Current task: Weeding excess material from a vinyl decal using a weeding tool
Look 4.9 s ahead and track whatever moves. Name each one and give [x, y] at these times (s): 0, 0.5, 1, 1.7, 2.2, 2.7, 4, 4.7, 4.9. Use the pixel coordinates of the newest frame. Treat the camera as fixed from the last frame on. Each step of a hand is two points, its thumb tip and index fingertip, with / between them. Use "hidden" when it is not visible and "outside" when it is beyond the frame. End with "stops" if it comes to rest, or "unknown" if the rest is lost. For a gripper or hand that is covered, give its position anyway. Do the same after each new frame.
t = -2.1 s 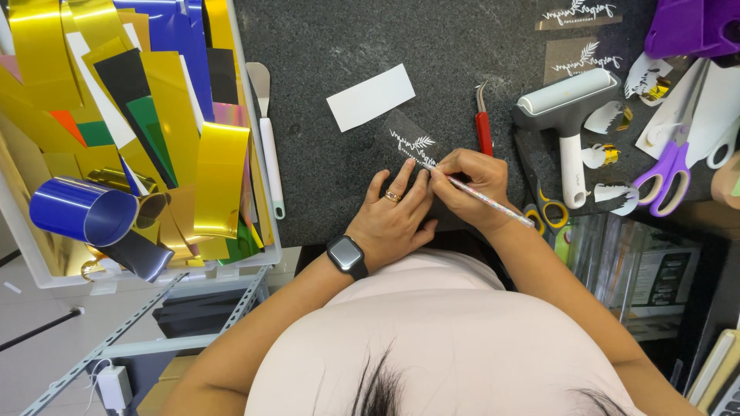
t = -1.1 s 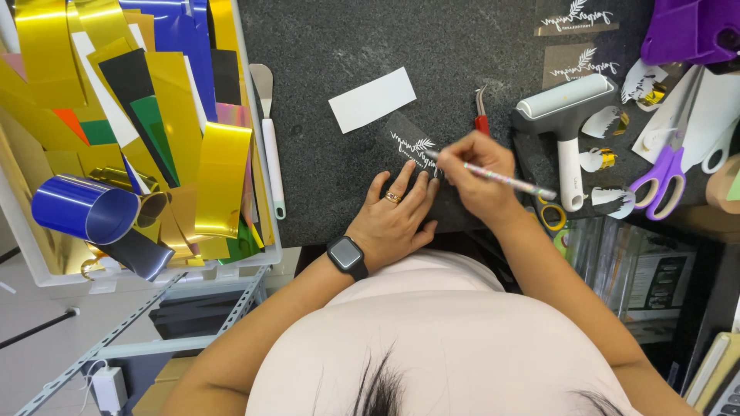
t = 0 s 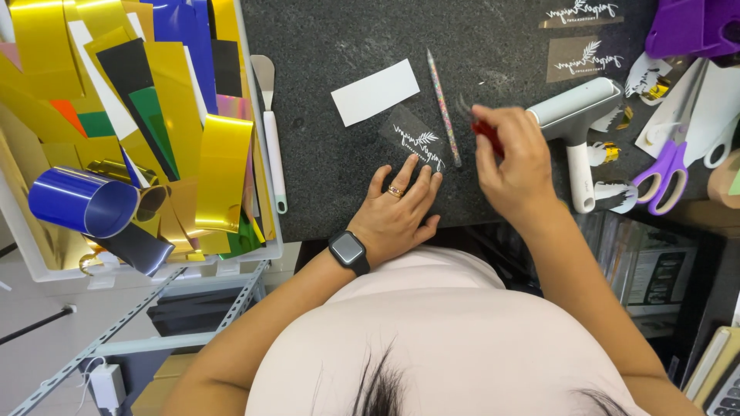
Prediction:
pink patterned weeding pen: [443, 106] [443, 106] [443, 106] [443, 106] [443, 106] [443, 106] [497, 126] [474, 147] [489, 164]
red curved tweezers: [484, 129] [454, 171] [451, 170] [450, 169] [450, 169] [480, 161] [492, 119] stops
right hand: [481, 133]/[473, 111] [448, 176]/[447, 158] [446, 174]/[446, 164] [446, 175]/[447, 165] [446, 173]/[447, 164] [463, 157]/[468, 145] [463, 153]/[467, 110] [440, 140]/[445, 128] [435, 149]/[441, 142]

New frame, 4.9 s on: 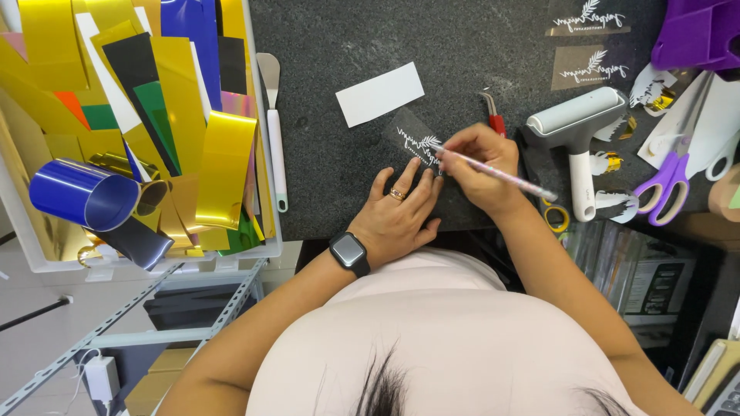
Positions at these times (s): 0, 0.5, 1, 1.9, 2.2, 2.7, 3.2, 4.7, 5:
pink patterned weeding pen: [491, 171] [480, 184] [479, 184] [479, 183] [479, 183] [479, 183] [478, 184] [456, 111] [456, 111]
red curved tweezers: [496, 122] [496, 122] [496, 122] [496, 122] [496, 122] [496, 122] [496, 122] [502, 145] [474, 171]
right hand: [438, 153]/[444, 147] [429, 163]/[439, 168] [428, 162]/[440, 168] [430, 162]/[437, 169] [430, 162]/[438, 169] [430, 162]/[438, 169] [431, 163]/[438, 170] [499, 148]/[509, 125] [469, 173]/[465, 152]

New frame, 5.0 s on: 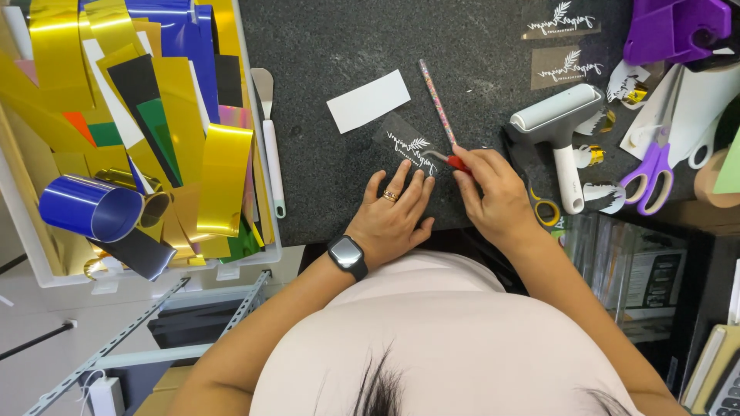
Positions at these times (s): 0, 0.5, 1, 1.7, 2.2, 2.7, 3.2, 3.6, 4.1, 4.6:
red curved tweezers: [457, 163] [445, 167] [442, 167] [452, 166] [444, 167] [442, 167] [442, 167] [441, 167] [445, 166] [486, 154]
right hand: [457, 169]/[452, 149] [445, 169]/[444, 160] [443, 169]/[442, 161] [451, 165]/[451, 159] [444, 167]/[444, 160] [443, 167]/[442, 161] [444, 168]/[444, 162] [443, 168]/[442, 162] [445, 166]/[444, 160] [485, 155]/[489, 144]

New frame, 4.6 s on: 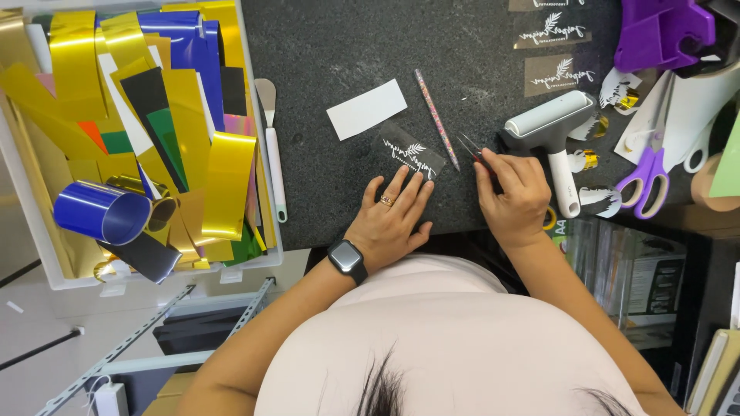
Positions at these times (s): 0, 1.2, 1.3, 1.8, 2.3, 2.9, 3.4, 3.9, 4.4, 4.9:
pink patterned weeding pen: [437, 119] [437, 119] [437, 119] [437, 119] [437, 119] [437, 119] [437, 119] [437, 119] [461, 103] [468, 169]
clear decal with white lettering: [408, 153] [419, 159] [421, 160] [426, 157] [423, 168] [441, 51] outside stops
white rectangular vinyl piece: [367, 110] [367, 110] [367, 110] [367, 110] [367, 110] [367, 110] [367, 110] [375, 102] [378, 121] [377, 125]
left hand: [429, 223]/[433, 184] [427, 220]/[435, 197] [418, 204]/[423, 180] [431, 188]/[407, 119] [428, 191]/[412, 161] [464, 71]/[426, 50] outside [374, 99]/[369, 91] [408, 173]/[399, 128] [413, 186]/[405, 144]
right hand: [480, 159]/[484, 149] [464, 168]/[463, 166] [463, 172]/[461, 170] [492, 169]/[488, 169] [450, 166]/[443, 145] [528, 131]/[527, 115] [556, 137]/[552, 129] [456, 168]/[454, 158] [456, 148]/[450, 125] [421, 148]/[426, 145]

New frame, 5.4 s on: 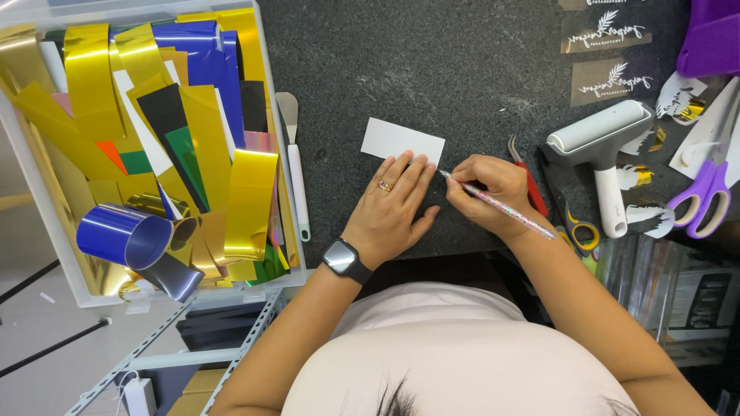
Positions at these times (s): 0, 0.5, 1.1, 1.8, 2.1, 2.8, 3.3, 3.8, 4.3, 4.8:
pink patterned weeding pen: [497, 205] [490, 211] [492, 209] [500, 190] [502, 182] [499, 168] [501, 168] [499, 180] [500, 179] [500, 173]
white rectangular vinyl piece: [402, 143] [402, 143] [399, 145] [402, 149] [404, 153] stops
right hand: [445, 176]/[454, 183] [444, 179]/[448, 187] [444, 177]/[452, 185] [452, 173]/[455, 177] stops

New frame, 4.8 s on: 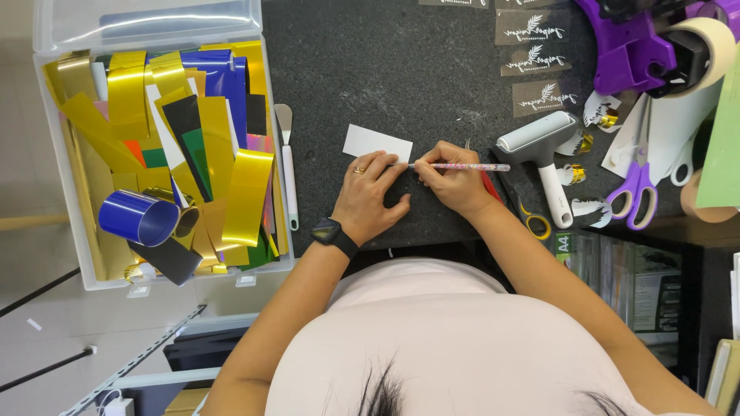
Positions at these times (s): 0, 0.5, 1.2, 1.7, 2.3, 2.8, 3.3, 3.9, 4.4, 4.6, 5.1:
pink patterned weeding pen: [459, 166] [461, 172] [461, 173] [459, 173] [459, 171] [461, 173] [459, 174] [460, 164] [458, 166] [458, 169] [437, 177]
left hand: [407, 196]/[407, 166] [408, 197]/[405, 166] [407, 196]/[406, 166] [407, 196]/[406, 166] [407, 192]/[406, 167] [403, 185]/[405, 164] [404, 185]/[405, 164] [408, 164]/[408, 165] [406, 161]/[402, 161] [401, 160]/[398, 162] [396, 159]/[391, 162]
right hand: [419, 163]/[421, 167] [421, 166]/[424, 170] [420, 166]/[424, 169] [420, 166]/[423, 171] [419, 163]/[421, 169] [420, 163]/[423, 168] [420, 166]/[424, 171] [420, 161]/[422, 166] [419, 161]/[422, 165] [418, 162]/[422, 166] [426, 175]/[404, 164]

